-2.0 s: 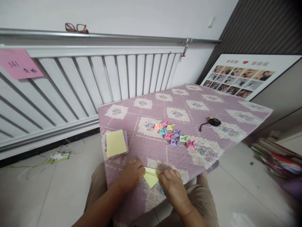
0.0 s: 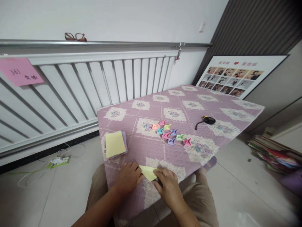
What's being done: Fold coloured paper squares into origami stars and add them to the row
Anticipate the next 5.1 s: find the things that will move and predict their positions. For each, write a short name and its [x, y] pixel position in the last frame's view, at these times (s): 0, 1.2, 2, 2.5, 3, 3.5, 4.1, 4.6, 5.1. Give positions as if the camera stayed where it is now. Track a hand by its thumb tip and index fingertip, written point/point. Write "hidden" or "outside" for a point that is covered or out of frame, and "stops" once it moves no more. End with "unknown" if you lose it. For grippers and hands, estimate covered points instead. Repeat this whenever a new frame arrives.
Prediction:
left hand: [142, 176]/[140, 173] [138, 174]/[139, 173] [142, 183]/[144, 179] [141, 178]/[142, 180] [138, 175]/[138, 177] [138, 172]/[137, 175] [145, 180]/[148, 177] [140, 182]/[144, 177] [131, 179]/[138, 176]
right hand: [157, 180]/[153, 172] [155, 174]/[154, 175] [152, 185]/[148, 177] [151, 183]/[149, 177] [152, 175]/[154, 178] [152, 173]/[155, 179] [159, 173]/[156, 173] [155, 187]/[146, 178] [154, 180]/[151, 175]

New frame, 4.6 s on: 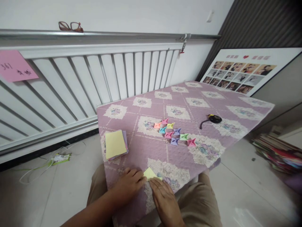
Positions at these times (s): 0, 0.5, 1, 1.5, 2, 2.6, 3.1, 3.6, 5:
pale yellow folded paper: [150, 175] [148, 175] [150, 174] [152, 175] [153, 179] [156, 197] [158, 197] [159, 200] [157, 197]
left hand: [141, 185]/[146, 180] [131, 182]/[139, 178] [150, 183]/[149, 180] [148, 181]/[148, 179] [146, 176]/[148, 181] [153, 185]/[154, 188] [154, 181]/[156, 188] [156, 187]/[155, 192] [154, 185]/[157, 188]
right hand: [157, 191]/[147, 182] [156, 183]/[153, 177] [156, 181]/[153, 180] [156, 182]/[153, 179] [158, 176]/[158, 182] [161, 175]/[161, 181] [158, 183]/[160, 187] [158, 184]/[158, 186] [157, 185]/[155, 183]

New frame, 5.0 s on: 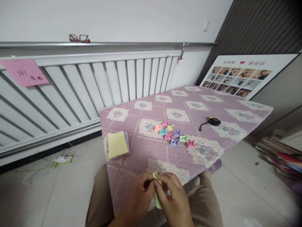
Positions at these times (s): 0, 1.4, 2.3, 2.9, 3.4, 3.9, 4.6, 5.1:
pale yellow folded paper: [157, 192] [155, 177] [155, 177] [157, 190] [157, 194] [157, 190] [155, 184] [160, 196]
left hand: [154, 181]/[157, 184] [153, 180]/[155, 184] [153, 178]/[155, 182] [154, 183]/[157, 185] [154, 183]/[156, 185] [149, 181]/[152, 174] [149, 183]/[151, 185] [149, 185]/[151, 184]
right hand: [157, 180]/[155, 178] [154, 178]/[156, 182] [156, 176]/[156, 183] [158, 175]/[159, 184] [157, 174]/[157, 175] [155, 178]/[158, 186] [156, 182]/[156, 189] [156, 183]/[156, 191]

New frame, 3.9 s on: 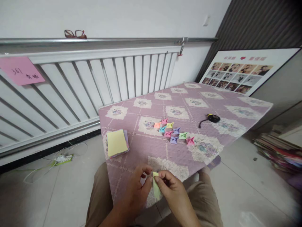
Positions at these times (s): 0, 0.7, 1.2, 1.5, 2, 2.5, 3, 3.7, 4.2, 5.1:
pale yellow folded paper: [156, 187] [155, 182] [159, 193] [160, 194] [155, 198] [152, 192] [149, 196] [151, 195] stops
left hand: [149, 178]/[151, 172] [148, 180]/[150, 182] [149, 183]/[151, 181] [153, 177]/[150, 180] [150, 179]/[151, 183] [154, 177]/[151, 184] [151, 181]/[147, 185] [151, 182]/[148, 187] stops

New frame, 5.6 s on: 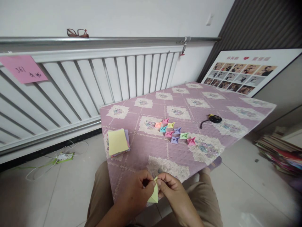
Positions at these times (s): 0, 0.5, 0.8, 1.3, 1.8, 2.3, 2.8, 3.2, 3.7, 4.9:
pale yellow folded paper: [154, 194] [154, 194] [154, 196] [152, 197] [153, 199] [154, 196] [153, 195] [153, 193] [157, 184] [148, 171]
left hand: [152, 182]/[152, 188] [154, 181]/[152, 186] [155, 182]/[151, 188] [155, 179]/[151, 186] [157, 182]/[153, 189] [153, 181]/[151, 186] [154, 178]/[153, 181] [155, 177]/[153, 179] [151, 185]/[149, 189] unknown
right hand: [155, 177]/[155, 185] [156, 177]/[156, 185] [157, 179]/[156, 184] [157, 178]/[156, 184] [155, 178]/[158, 185] [155, 180]/[156, 185] [153, 180]/[157, 188] [155, 177]/[158, 187] [161, 172]/[161, 180] [150, 185]/[153, 195]

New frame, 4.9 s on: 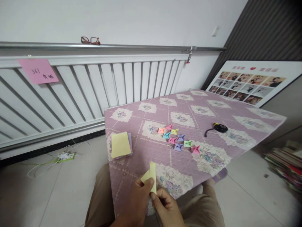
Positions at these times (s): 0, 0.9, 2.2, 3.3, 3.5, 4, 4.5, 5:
pale yellow folded paper: [151, 177] [156, 186] [156, 186] [155, 188] [156, 189] [156, 186] [157, 190] [155, 190]
right hand: [153, 192]/[155, 203] [162, 181]/[162, 193] [163, 187]/[162, 183] [164, 188]/[162, 197] [163, 185]/[163, 194] [163, 183]/[163, 195] [163, 183]/[163, 193] [159, 190]/[161, 199]

